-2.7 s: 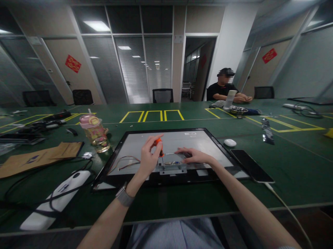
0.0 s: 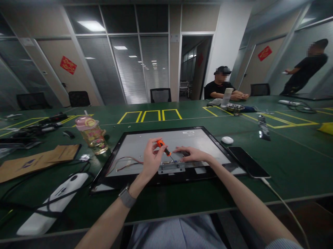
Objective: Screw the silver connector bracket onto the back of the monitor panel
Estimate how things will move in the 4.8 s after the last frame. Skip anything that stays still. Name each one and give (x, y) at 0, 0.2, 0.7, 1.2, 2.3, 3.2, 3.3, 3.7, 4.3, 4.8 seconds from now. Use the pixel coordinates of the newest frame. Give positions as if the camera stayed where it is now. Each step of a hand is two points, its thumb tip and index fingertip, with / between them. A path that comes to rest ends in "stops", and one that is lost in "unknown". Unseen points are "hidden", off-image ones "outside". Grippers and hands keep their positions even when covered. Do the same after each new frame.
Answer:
orange and black screwdriver: (166, 151) (167, 152) (175, 153) (184, 153) (172, 151) stops
left hand: (165, 145)/(161, 140) (166, 146)/(162, 141) (176, 150)/(179, 147) (186, 157)/(189, 149) (167, 145)/(172, 136) (166, 144)/(169, 138) stops

